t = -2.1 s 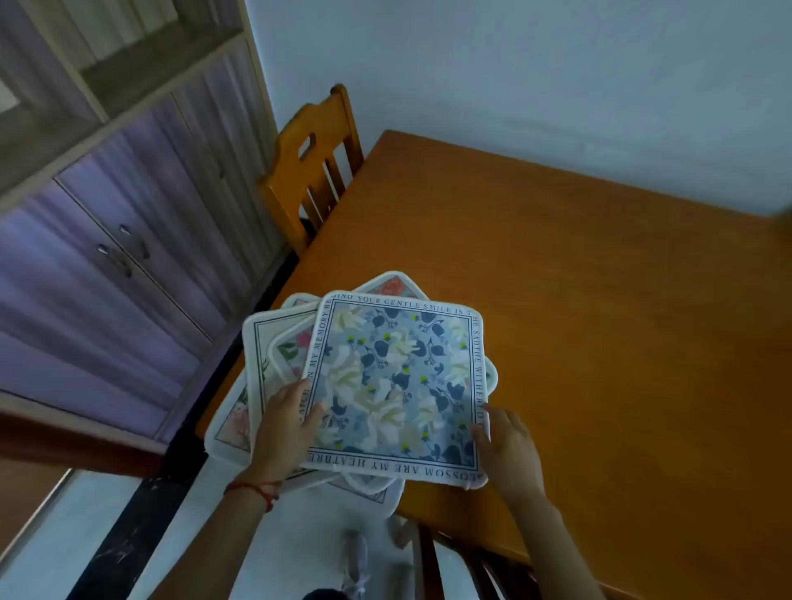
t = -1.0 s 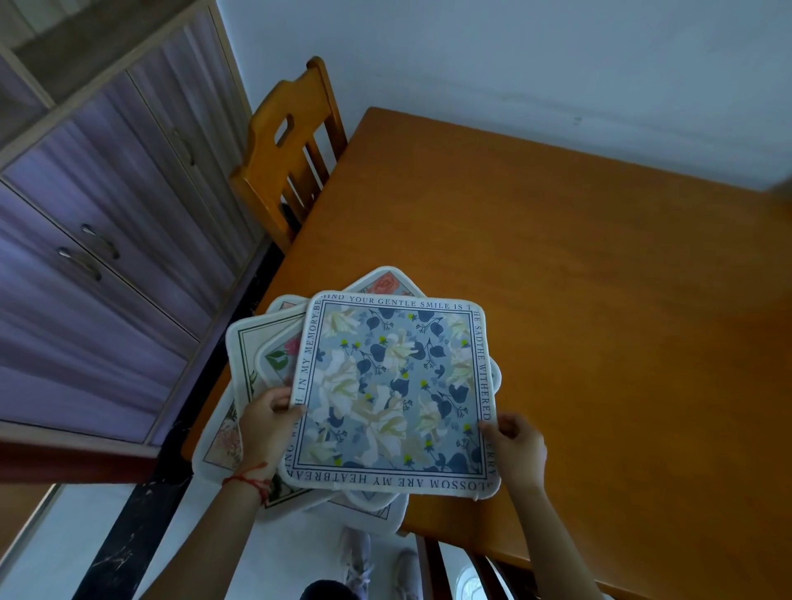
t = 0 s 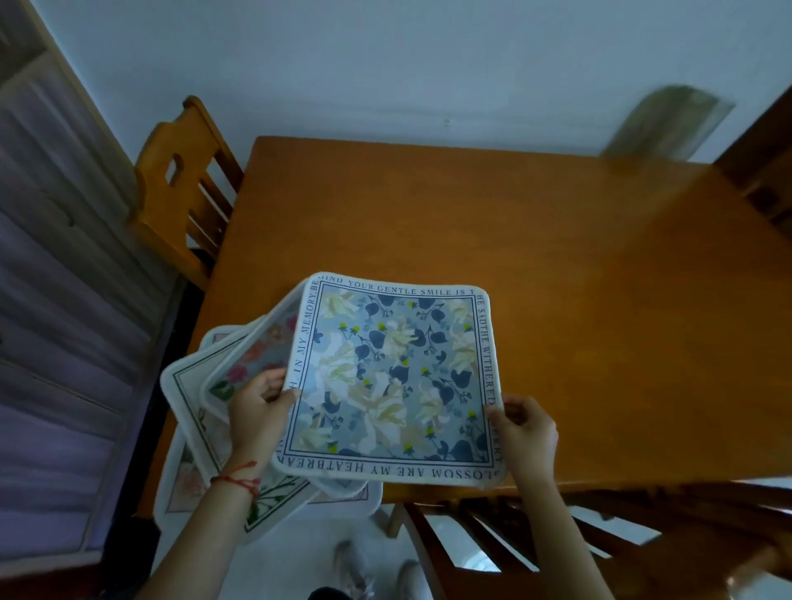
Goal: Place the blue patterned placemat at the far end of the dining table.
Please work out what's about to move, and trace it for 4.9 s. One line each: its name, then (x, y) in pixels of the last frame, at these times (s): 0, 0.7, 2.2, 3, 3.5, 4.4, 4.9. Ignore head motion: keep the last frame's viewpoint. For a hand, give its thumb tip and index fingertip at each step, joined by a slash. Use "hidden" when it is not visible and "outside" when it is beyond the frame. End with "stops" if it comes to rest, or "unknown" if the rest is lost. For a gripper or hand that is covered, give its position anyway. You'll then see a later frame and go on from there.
blue floral placemat: (394, 375) (492, 451) outside outside outside outside outside
left hand: (297, 389)/(294, 373) (372, 413)/(373, 387) outside outside outside outside outside
right hand: (488, 402)/(496, 400) (615, 540)/(624, 538) unknown

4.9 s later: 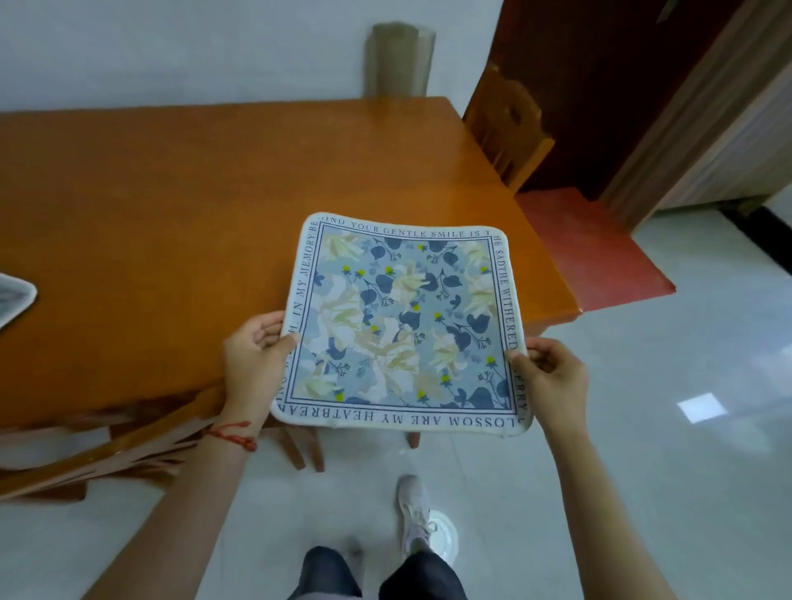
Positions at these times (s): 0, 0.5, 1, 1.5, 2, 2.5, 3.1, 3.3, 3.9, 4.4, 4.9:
blue floral placemat: (403, 320) (376, 288) (360, 293) (353, 290) (354, 293) (356, 299) (355, 298) (356, 297) (358, 288) (351, 277) (351, 277)
left hand: (298, 335)/(291, 313) (303, 292)/(293, 278) (288, 283)/(280, 274) (285, 277)/(279, 271) (287, 281)/(281, 276) (289, 291)/(283, 287) (289, 290)/(282, 286) (290, 288)/(284, 284) (297, 280)/(293, 277) (284, 307)/(259, 296) (208, 375)/(174, 386)
right hand: (510, 350)/(517, 344) (475, 270)/(481, 265) (440, 264)/(444, 260) (420, 257)/(423, 253) (420, 267)/(422, 264) (422, 271)/(425, 268) (422, 272)/(425, 269) (422, 272)/(425, 270) (413, 268)/(417, 258) (373, 261)/(373, 252) (286, 306)/(280, 293)

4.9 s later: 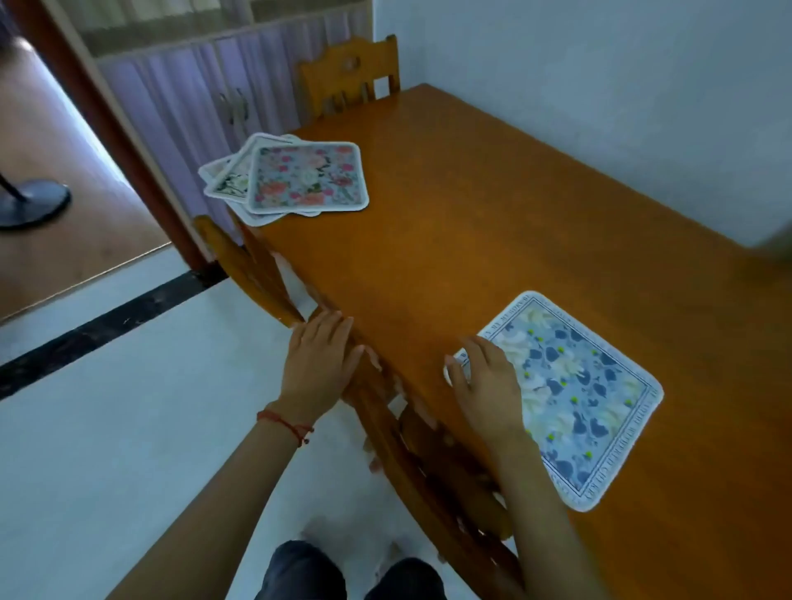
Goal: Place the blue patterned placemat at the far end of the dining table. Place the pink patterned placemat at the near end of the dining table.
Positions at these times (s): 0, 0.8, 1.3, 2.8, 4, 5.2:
left hand: (362, 342)/(345, 327) (9, 443)/outside outside (49, 152)/(60, 165) (228, 139)/(243, 147) (259, 161)/(260, 157)
right hand: (450, 357)/(460, 342) (91, 379)/(135, 355) outside/(48, 336) (107, 149)/(131, 160) (244, 163)/(262, 173) (349, 168)/(362, 165)

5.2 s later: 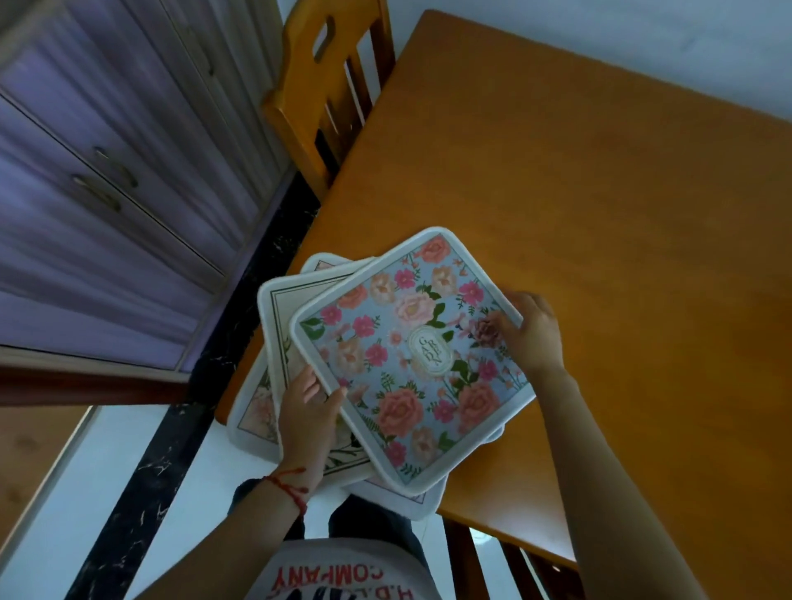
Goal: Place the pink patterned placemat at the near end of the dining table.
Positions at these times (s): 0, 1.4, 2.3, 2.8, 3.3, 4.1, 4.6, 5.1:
pink floral placemat: (418, 353) (416, 362) (340, 394) (288, 472) outside outside outside outside
left hand: (344, 386)/(325, 360) (324, 351)/(324, 334) (284, 321)/(296, 303) (239, 381)/(258, 365) (217, 508)/(244, 493) outside outside outside
right hand: (497, 313)/(506, 290) (513, 357)/(516, 355) (410, 470)/(415, 471) (327, 593)/(329, 592) outside outside outside outside

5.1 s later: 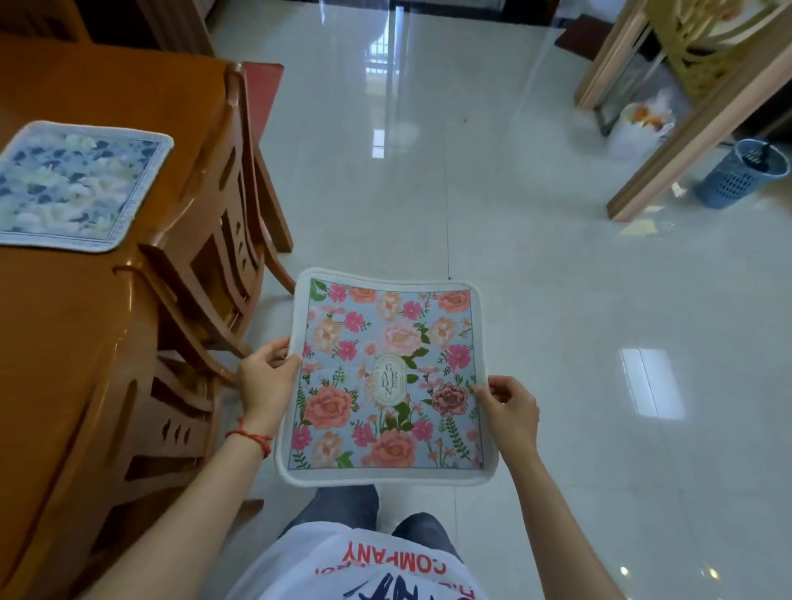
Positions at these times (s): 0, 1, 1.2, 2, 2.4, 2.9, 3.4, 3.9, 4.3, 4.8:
pink floral placemat: (389, 375) (403, 120) (404, 83) outside outside outside outside outside outside outside
left hand: (298, 354)/(292, 336) (340, 106)/(334, 102) (343, 73)/(338, 68) outside outside outside outside outside outside outside
right hand: (476, 385)/(482, 383) (464, 121)/(466, 119) (461, 81)/(462, 79) outside outside outside outside outside outside outside

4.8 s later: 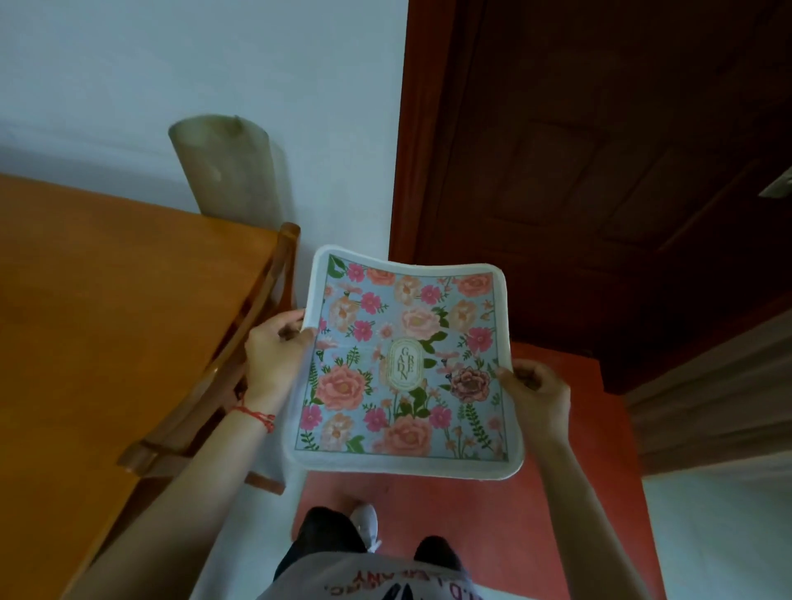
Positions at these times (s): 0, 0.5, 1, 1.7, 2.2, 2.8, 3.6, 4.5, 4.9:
pink floral placemat: (405, 361) (382, 275) (339, 242) (192, 257) (104, 266) (106, 298) (115, 320) (112, 325) (111, 325)
left hand: (311, 327)/(312, 309) (289, 258)/(284, 245) (245, 256)/(231, 247) (70, 301)/(49, 300) outside (12, 359)/outside (32, 381)/(19, 387) (24, 390)/(10, 398) (25, 390)/(12, 396)
right hand: (497, 368)/(502, 366) (462, 264)/(466, 260) (405, 210)/(407, 204) (256, 204)/(256, 197) (171, 209)/(168, 202) (157, 243)/(156, 240) (169, 266)/(170, 265) (165, 272)/(168, 270) (165, 271)/(169, 270)

